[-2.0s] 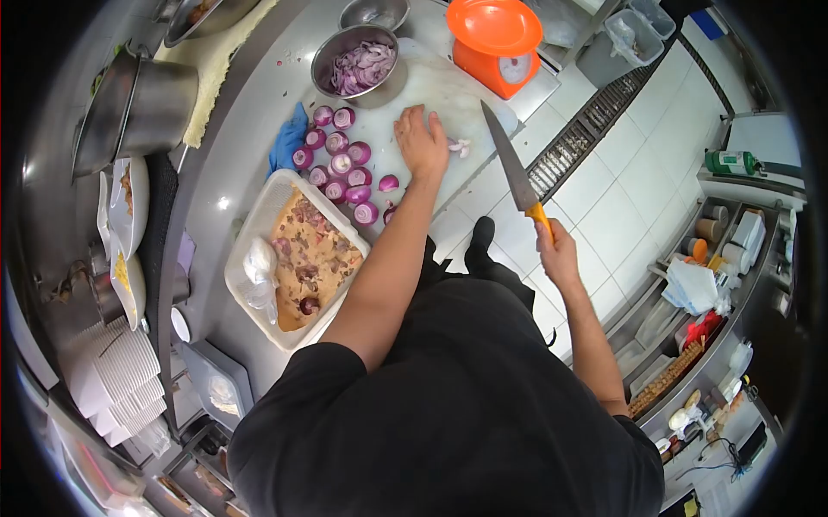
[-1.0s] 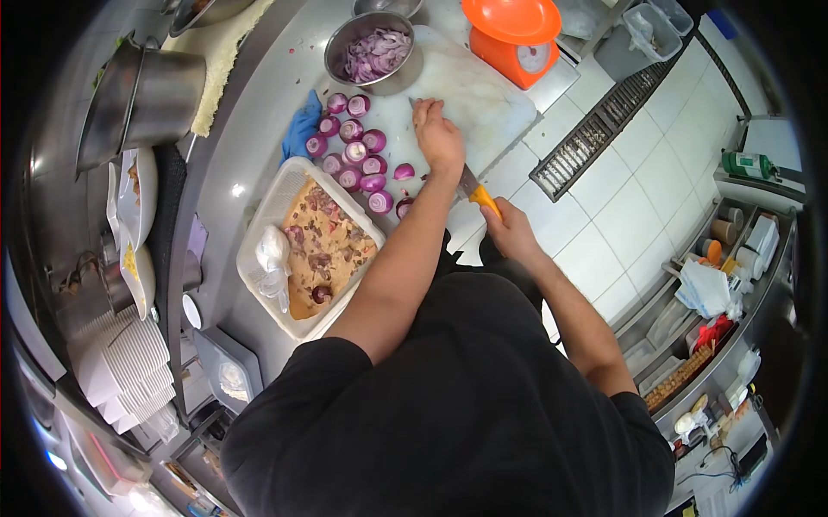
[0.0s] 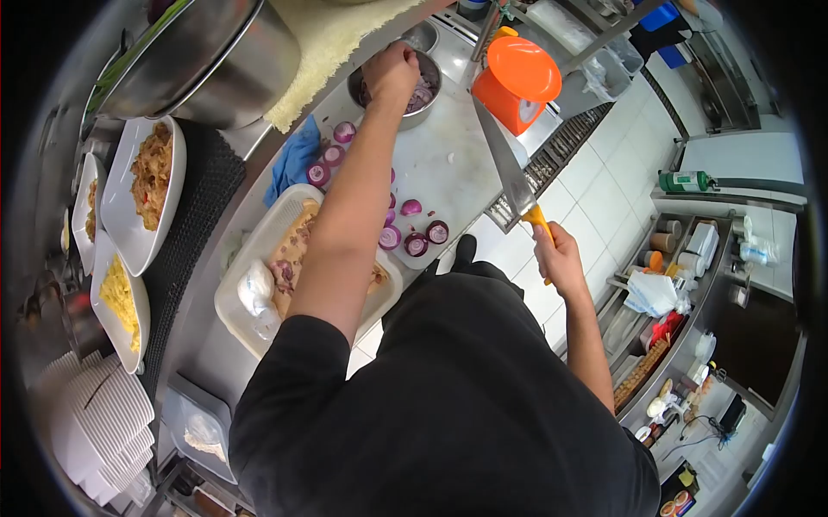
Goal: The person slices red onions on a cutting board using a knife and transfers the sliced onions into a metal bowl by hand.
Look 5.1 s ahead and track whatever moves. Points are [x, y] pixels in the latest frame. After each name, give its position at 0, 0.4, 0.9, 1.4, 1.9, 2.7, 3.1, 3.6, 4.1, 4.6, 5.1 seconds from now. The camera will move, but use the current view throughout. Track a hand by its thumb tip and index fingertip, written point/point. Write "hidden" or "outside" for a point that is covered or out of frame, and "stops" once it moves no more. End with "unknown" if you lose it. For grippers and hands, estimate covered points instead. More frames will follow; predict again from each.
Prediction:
chef's knife with yellow handle: [514, 181] [522, 184] [529, 170] [521, 172] [510, 178] [486, 177] [474, 172] [464, 166] [464, 165] stops
metal bowl of sliced onions: [404, 93] [404, 93] [404, 93] [404, 93] [404, 93] [404, 93] [404, 93] [374, 69] [365, 59] [348, 77] [348, 77]
peeled red onion: [437, 233] [437, 233] [437, 233] [437, 233] [462, 206] [469, 167] [465, 166] stops
left hand: [412, 52]/[406, 49] [453, 159]/[445, 149] [462, 159]/[453, 157] [424, 156]/[417, 137] [465, 217]/[458, 193] [466, 181]/[457, 163] [464, 178]/[454, 165] [437, 120]/[419, 90] [372, 84]/[358, 65] [411, 147]/[402, 122] [464, 174]/[452, 171]
right hand: [536, 226]/[534, 243] [550, 215]/[553, 229] [563, 193]/[562, 195] [544, 202]/[551, 201] [523, 211]/[534, 214] [513, 214]/[526, 208] [500, 211]/[513, 204] [492, 204]/[504, 196] [493, 204]/[504, 195] [487, 195]/[500, 187] [487, 194]/[500, 187]

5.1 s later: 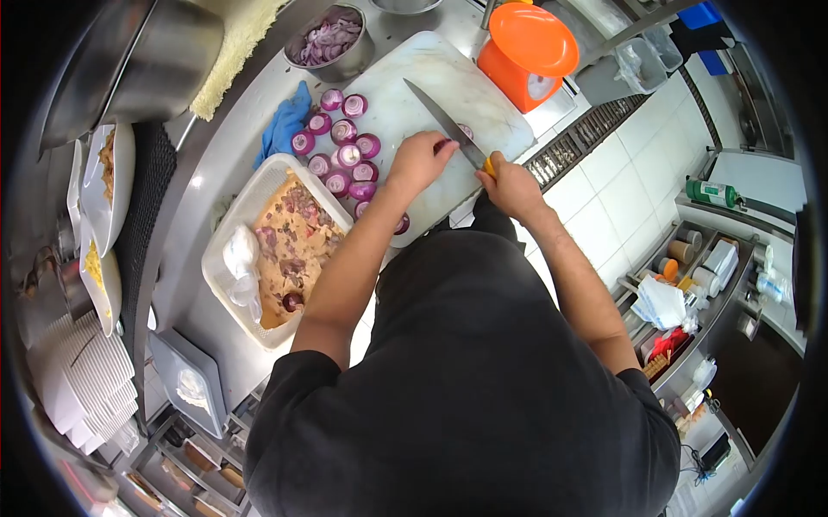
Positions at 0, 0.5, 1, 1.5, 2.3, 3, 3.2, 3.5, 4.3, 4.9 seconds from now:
chef's knife with yellow handle: [457, 133] [447, 126] [447, 122] [447, 128] [440, 124] [444, 126] [437, 120] [442, 124] [438, 126] [433, 124]
left hand: [455, 150]/[443, 146] [446, 151]/[441, 133] [446, 153]/[441, 135] [442, 148]/[439, 134] [443, 147]/[438, 134] [435, 147]/[426, 132] [448, 145]/[432, 128] [442, 145]/[432, 132] stops
right hand: [479, 174]/[496, 168] [470, 167]/[485, 161] [469, 163]/[484, 156] [466, 169]/[480, 160] [463, 169]/[474, 155] [465, 163]/[482, 153] [460, 163]/[476, 152] [467, 165]/[481, 150] [461, 167]/[477, 156] [456, 168]/[472, 156]

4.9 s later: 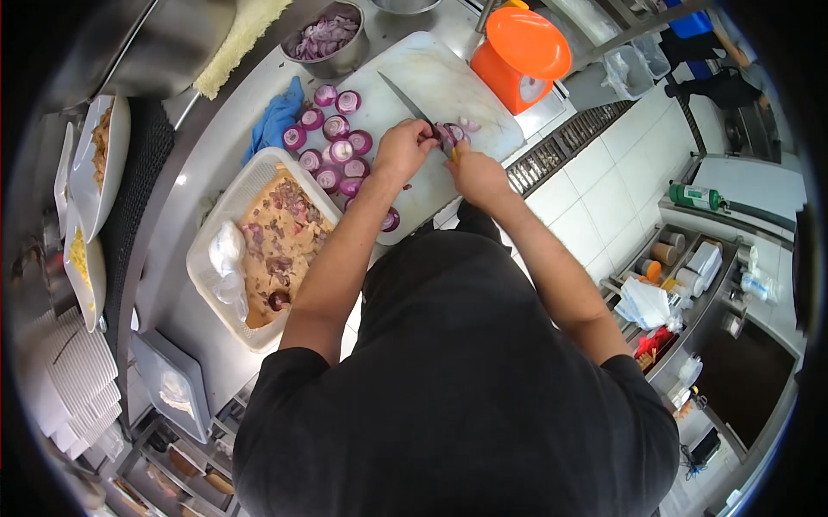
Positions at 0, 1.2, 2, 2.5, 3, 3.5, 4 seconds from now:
chef's knife with yellow handle: [426, 121] [457, 137] [435, 119] [434, 117] [432, 120] [444, 120] [442, 119]
left hand: [431, 143]/[427, 136] [454, 132]/[439, 108] [440, 150]/[434, 130] [439, 149]/[433, 132] [438, 149]/[432, 130] [438, 143]/[427, 118] [439, 142]/[434, 130]
right hand: [448, 166]/[464, 155] [468, 167]/[482, 162] [460, 164]/[471, 157] [458, 156]/[470, 149] [454, 162]/[466, 156] [463, 157]/[477, 149] [460, 159]/[473, 153]

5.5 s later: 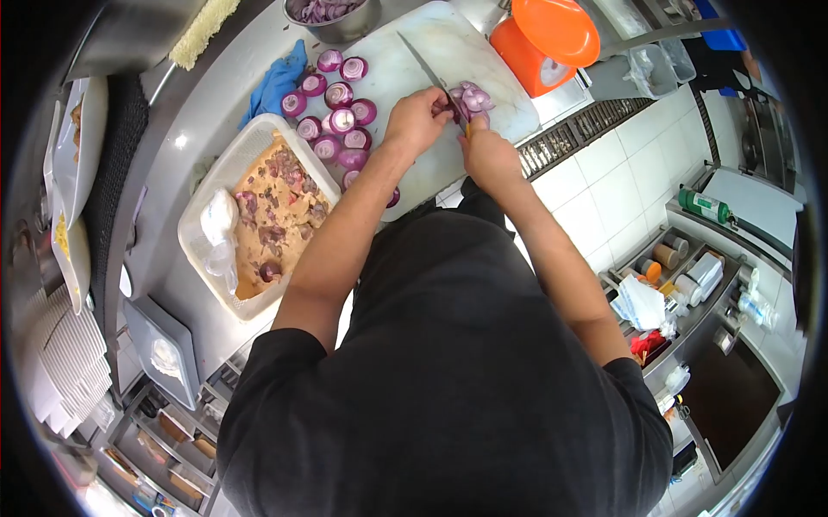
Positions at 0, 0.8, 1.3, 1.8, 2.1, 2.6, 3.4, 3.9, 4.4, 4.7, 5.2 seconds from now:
chef's knife with yellow handle: [444, 89] [456, 85] [461, 103] [465, 100] [462, 97] [448, 103] [451, 103] [439, 94] [443, 96] [440, 95] [449, 98]
peeled red onion: [453, 106] [457, 108] [481, 96] stops
peeled red onion: [343, 120] [343, 120] [352, 114] [448, 112] [448, 111] [446, 110] [447, 113] [446, 113] [444, 112] [445, 113] [452, 116]
left hand: [450, 115]/[444, 106] [451, 121]/[449, 103] [362, 123]/[349, 100] [444, 127]/[440, 90] [448, 128]/[438, 102] [448, 123]/[435, 110] [443, 128]/[436, 106] [441, 124]/[436, 108] [442, 124]/[437, 108] [443, 125]/[437, 109] [443, 123]/[446, 109]
right hand: [463, 141]/[479, 133] [469, 133]/[488, 129] [478, 145]/[496, 142] [480, 144]/[498, 139] [479, 145]/[497, 137] [473, 155]/[489, 147] [470, 144]/[488, 134] [458, 141]/[477, 133] [462, 140]/[479, 129] [459, 141]/[476, 132] [467, 143]/[483, 133]

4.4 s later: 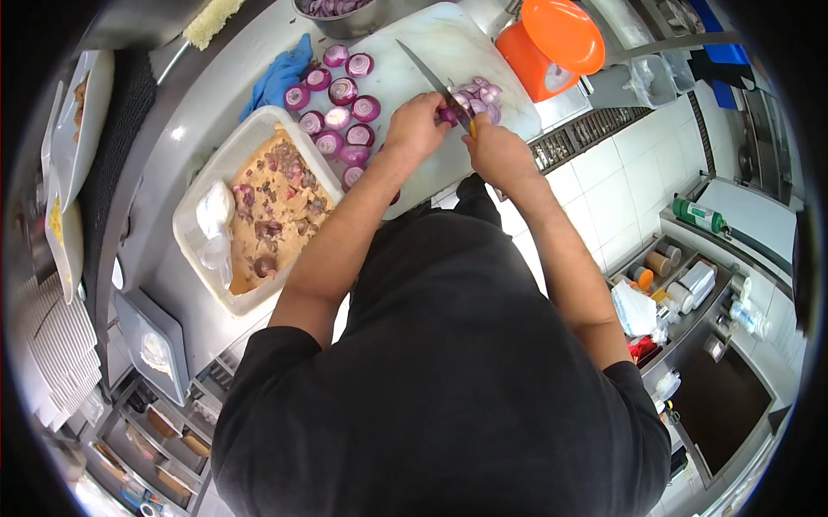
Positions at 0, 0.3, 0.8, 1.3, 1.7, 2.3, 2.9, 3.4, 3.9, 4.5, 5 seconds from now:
chef's knife with yellow handle: [449, 97] [445, 95] [454, 99] [450, 96] [450, 101] [448, 99] [460, 95] [449, 140] [465, 107] [447, 94] [448, 97]
peeled red onion: [449, 112] [449, 113] [457, 117] [455, 111] [451, 111] [447, 111] [456, 107] [476, 98] [451, 116] stops
left hand: [445, 125]/[442, 108] [446, 125]/[441, 109] [447, 123]/[451, 109] [457, 124]/[444, 107] [444, 118]/[440, 108] [444, 117]/[441, 108] [440, 110]/[440, 100] [471, 111]/[458, 86] [447, 129]/[441, 102] stops
right hand: [466, 141]/[483, 131] [462, 141]/[479, 133] [469, 144]/[485, 136] [463, 142]/[478, 134] [462, 150]/[479, 143] [466, 144]/[482, 135] [473, 141]/[492, 133] [465, 173]/[478, 165] [482, 148]/[498, 143] [465, 144]/[481, 138] [468, 141]/[482, 131]

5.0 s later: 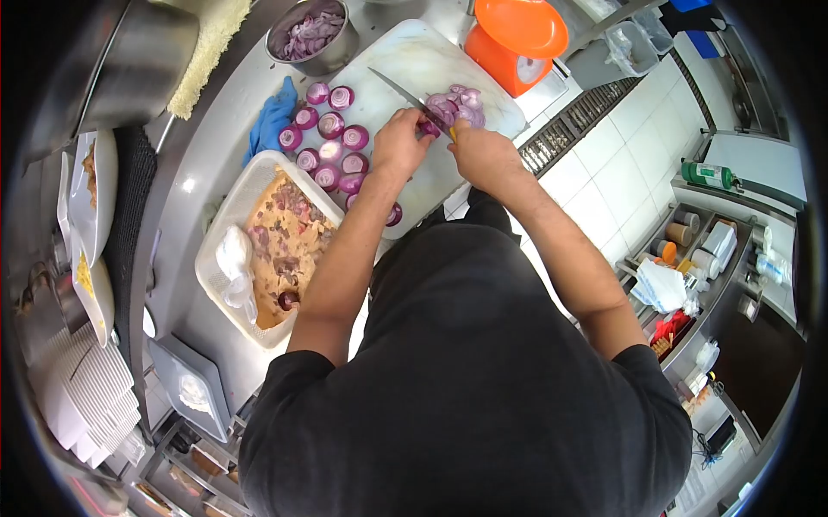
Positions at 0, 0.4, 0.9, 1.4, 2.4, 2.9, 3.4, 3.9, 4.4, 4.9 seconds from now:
chef's knife with yellow handle: [426, 111] [424, 112] [419, 109] [430, 113] [417, 109] [421, 109] [428, 131] [442, 115] [434, 124] [426, 114]
peeled red onion: [428, 125] [427, 125] [427, 124] [424, 125] [425, 126] [429, 126] [444, 113] stops
peeled red onion: [354, 137] [354, 137] [354, 137] [354, 137] [354, 137] [354, 137] [390, 134] [428, 132] [434, 131] [434, 129]
left hand: [431, 138]/[422, 121] [430, 139]/[420, 123] [430, 139]/[420, 123] [432, 134]/[420, 114] [427, 129]/[420, 122] [428, 130]/[421, 123] [362, 133]/[354, 117] [434, 148]/[417, 125] [435, 147]/[418, 126] [442, 143]/[424, 119]
right hand: [453, 149]/[465, 137] [450, 150]/[463, 139] [446, 153]/[458, 145] [451, 151]/[466, 139] [447, 152]/[461, 142] [446, 152]/[461, 140] [454, 168]/[471, 160] [465, 154]/[483, 146] [465, 168]/[481, 159] [455, 157]/[468, 146]

